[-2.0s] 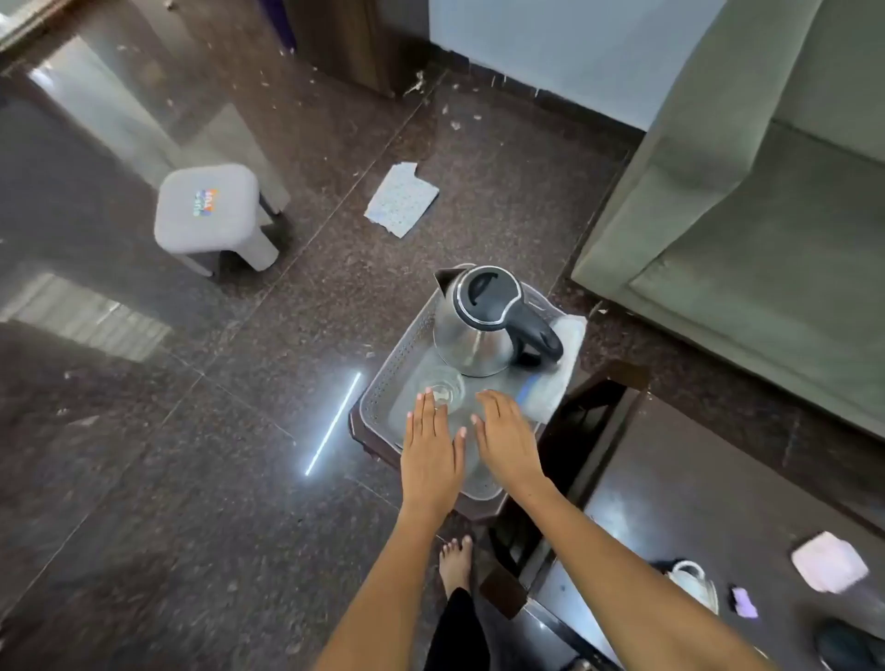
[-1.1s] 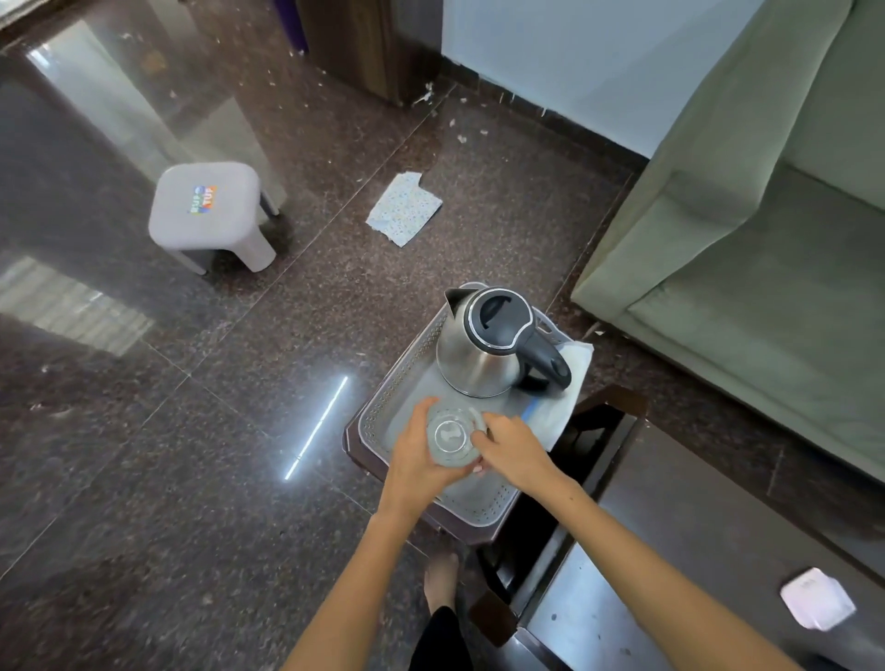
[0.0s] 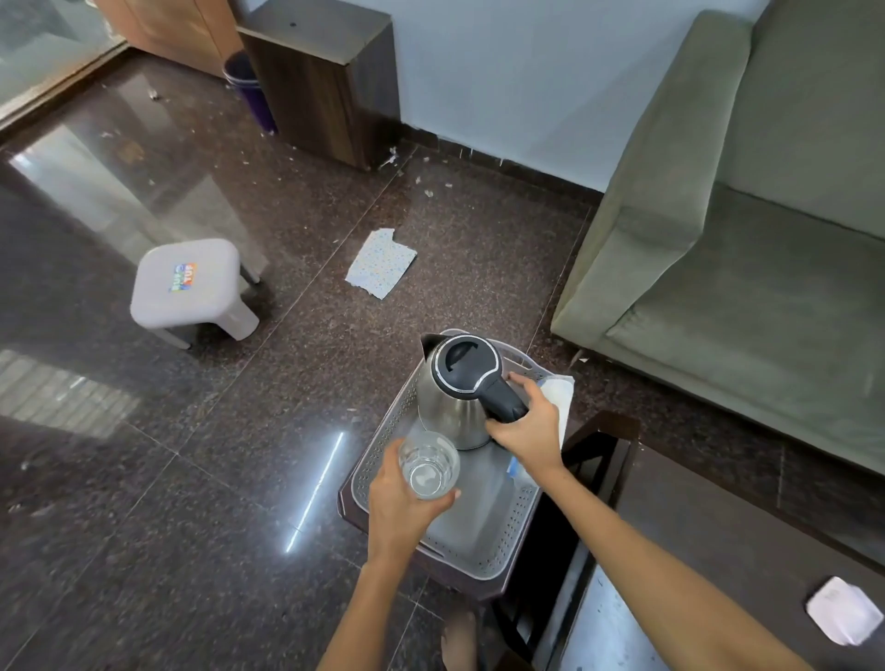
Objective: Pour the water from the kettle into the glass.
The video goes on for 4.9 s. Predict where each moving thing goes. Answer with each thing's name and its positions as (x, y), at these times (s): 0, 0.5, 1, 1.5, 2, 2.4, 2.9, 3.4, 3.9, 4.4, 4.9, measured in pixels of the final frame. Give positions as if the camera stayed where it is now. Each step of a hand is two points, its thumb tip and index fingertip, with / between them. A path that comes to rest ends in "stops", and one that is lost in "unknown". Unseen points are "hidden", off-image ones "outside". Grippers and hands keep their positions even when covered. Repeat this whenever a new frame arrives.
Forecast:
clear drinking glass: (430, 465) (422, 485) (583, 597) outside outside outside outside outside outside stops
steel kettle with black handle: (463, 390) (477, 406) (687, 541) outside outside outside outside outside outside outside outside
left hand: (463, 495)/(413, 443) (458, 518)/(409, 456) (615, 646)/(561, 547) outside outside outside outside/(647, 665) outside/(650, 669) stops
right hand: (488, 420)/(506, 377) (514, 438)/(532, 381) (765, 625)/(801, 542) outside outside outside outside outside outside outside outside

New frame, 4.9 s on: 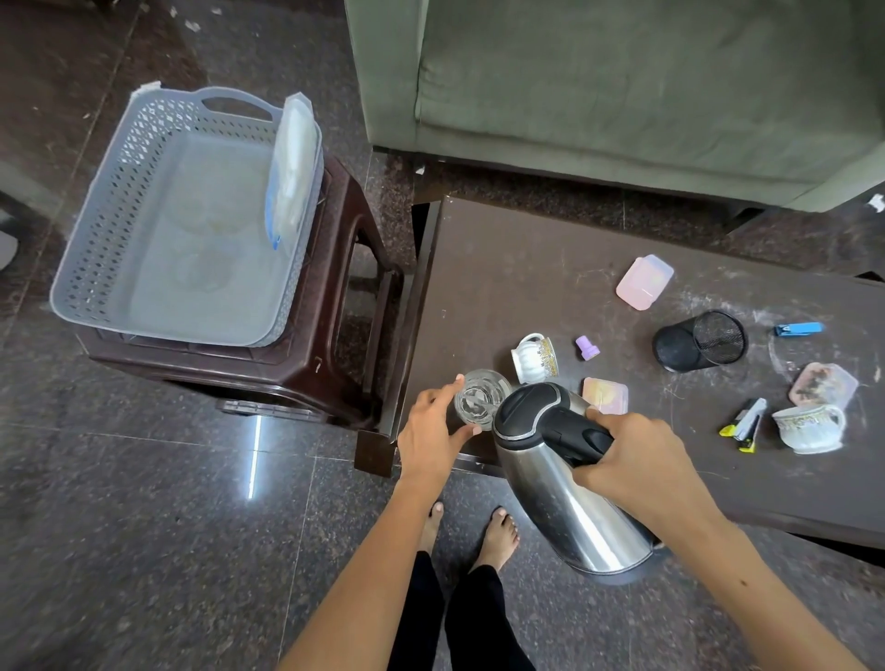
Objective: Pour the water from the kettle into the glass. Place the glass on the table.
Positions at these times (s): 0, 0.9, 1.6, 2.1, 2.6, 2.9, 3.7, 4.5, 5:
steel kettle with black handle: (570, 477) (577, 487) (582, 492) (583, 492) (581, 493) (580, 492) (563, 468) (442, 363) (227, 204)
left hand: (475, 427)/(458, 376) (476, 426)/(457, 376) (475, 426)/(457, 375) (475, 426)/(459, 375) (475, 425)/(458, 376) (475, 427)/(458, 376) (485, 404)/(474, 387) (298, 278)/(362, 285) outside/(63, 140)
right hand: (592, 470)/(582, 438) (590, 469)/(596, 455) (589, 469)/(603, 457) (587, 463)/(596, 446) (586, 462)/(598, 438) (588, 462)/(599, 439) (623, 514)/(620, 442) (514, 430)/(529, 311) (168, 184)/(154, 63)

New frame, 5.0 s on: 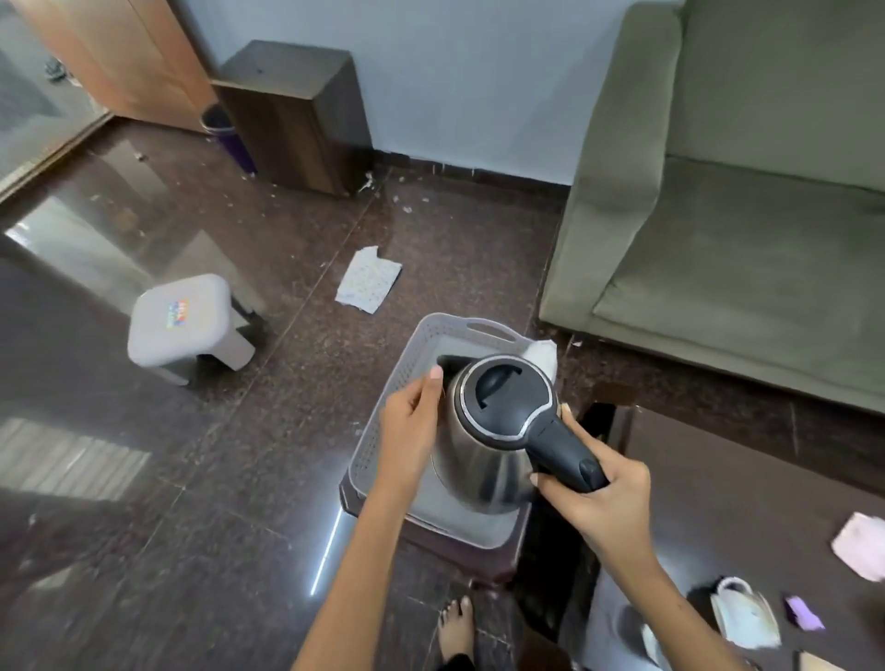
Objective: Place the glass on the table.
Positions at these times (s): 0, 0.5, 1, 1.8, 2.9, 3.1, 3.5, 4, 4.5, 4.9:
clear drinking glass: (665, 639) (665, 639) (665, 639) (665, 639) (664, 650) (666, 653) outside outside outside outside
steel kettle with black handle: (498, 429) (462, 361) (461, 366) (448, 362) stops
left hand: (436, 361)/(440, 404) (416, 308)/(429, 309) (412, 328)/(418, 314) (432, 382)/(434, 366) (674, 635)/(683, 627) (677, 633)/(685, 625) outside outside outside outside
right hand: (532, 474)/(554, 404) (486, 377)/(497, 323) (482, 379)/(493, 330) (545, 400)/(567, 359) (662, 670)/(697, 613) outside/(695, 617) outside outside outside outside

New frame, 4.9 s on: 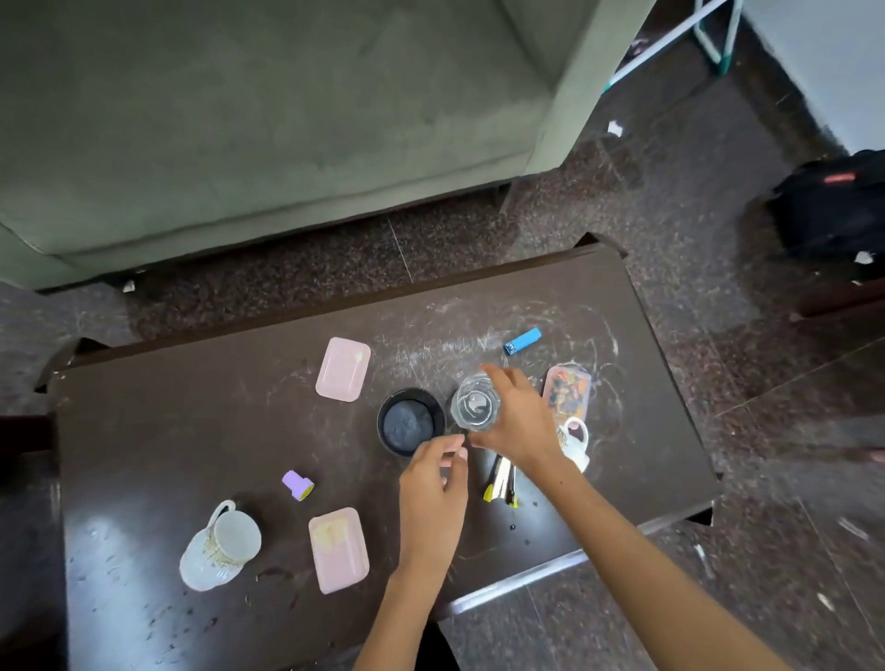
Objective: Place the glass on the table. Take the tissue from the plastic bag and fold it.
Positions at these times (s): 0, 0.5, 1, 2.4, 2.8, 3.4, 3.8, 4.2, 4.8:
clear drinking glass: (476, 403) (475, 406) (478, 407) hidden (490, 390) stops
left hand: (456, 453)/(467, 435) (456, 439)/(466, 422) (449, 451)/(459, 433) outside outside outside outside unknown
right hand: (466, 438)/(483, 364) (463, 440)/(477, 369) (470, 445)/(484, 367) outside outside outside outside outside unknown

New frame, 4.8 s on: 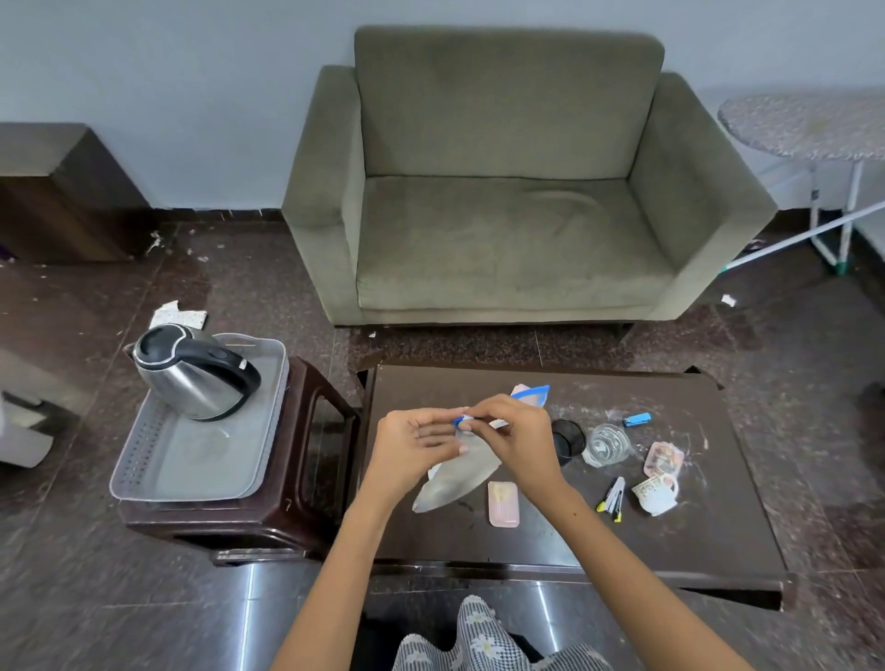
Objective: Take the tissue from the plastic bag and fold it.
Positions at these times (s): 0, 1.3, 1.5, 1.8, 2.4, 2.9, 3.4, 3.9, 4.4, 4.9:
clear plastic bag with blue zip: (470, 457) (464, 407) (470, 399) (457, 402) (442, 426) (434, 444) (435, 418) (433, 417) (433, 438) (431, 440)
white paper tissue: hidden hidden hidden hidden hidden hidden (438, 412) (429, 420) (423, 433) (423, 435)
left hand: (465, 445)/(467, 415) (444, 428)/(455, 421) (449, 431)/(461, 418) (451, 405)/(454, 402) (445, 413)/(448, 415) (440, 417)/(445, 422) (402, 419)/(420, 410) (410, 444)/(406, 395) (403, 459)/(419, 406) (401, 469)/(422, 417)
right hand: (466, 421)/(467, 417) (478, 391)/(462, 406) (473, 404)/(461, 412) (452, 417)/(446, 417) (452, 424)/(440, 428) (448, 428)/(440, 435) (459, 438)/(441, 427) (451, 460)/(462, 466) (448, 455)/(434, 447) (443, 440)/(433, 437)

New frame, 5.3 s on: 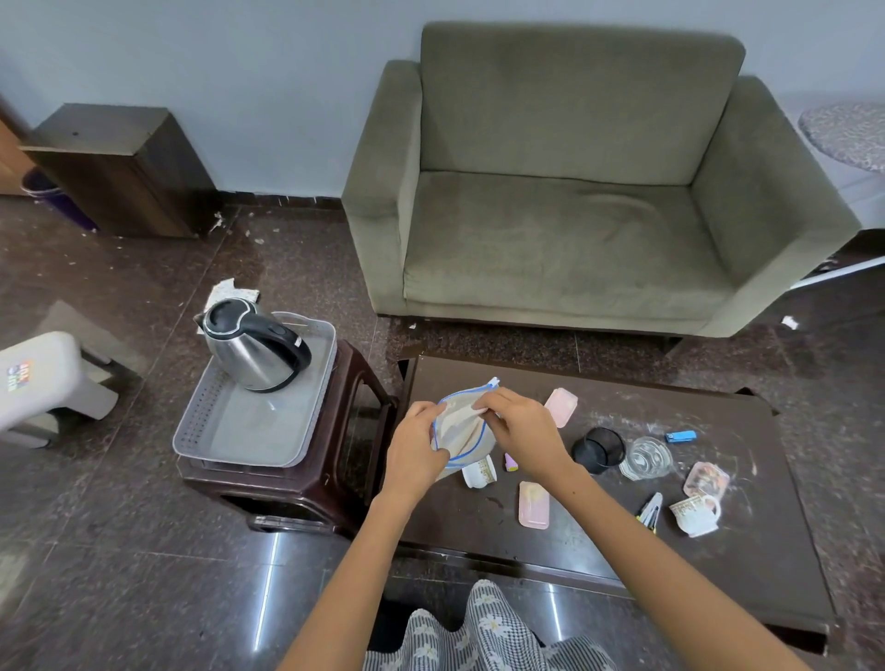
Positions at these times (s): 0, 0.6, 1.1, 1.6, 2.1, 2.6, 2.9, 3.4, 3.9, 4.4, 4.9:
clear plastic bag with blue zip: (463, 429) (434, 426) (477, 416) (469, 439) (478, 452) (469, 458) (481, 463) (497, 470) (491, 461) (477, 450) (454, 423)
white paper tissue: (462, 419) (492, 351) (487, 371) (455, 400) (470, 407) (439, 392) (439, 396) (468, 409) (540, 413) (524, 405) (523, 402)
left hand: (440, 455)/(444, 408) (423, 444)/(415, 404) (478, 450)/(474, 407) (451, 413)/(456, 391) (455, 432)/(459, 411) (461, 424)/(461, 415) (462, 423)/(467, 420) (468, 427)/(475, 424) (451, 425)/(448, 418) (436, 419)/(434, 415) (437, 411)/(430, 396)
right hand: (487, 412)/(477, 409) (537, 367)/(541, 361) (470, 378)/(498, 409) (479, 415)/(479, 425) (491, 423)/(485, 435) (464, 428)/(462, 421) (462, 429)/(468, 429) (491, 442)/(499, 442) (560, 440)/(568, 441) (534, 425)/(542, 424) (532, 416)/(529, 416)

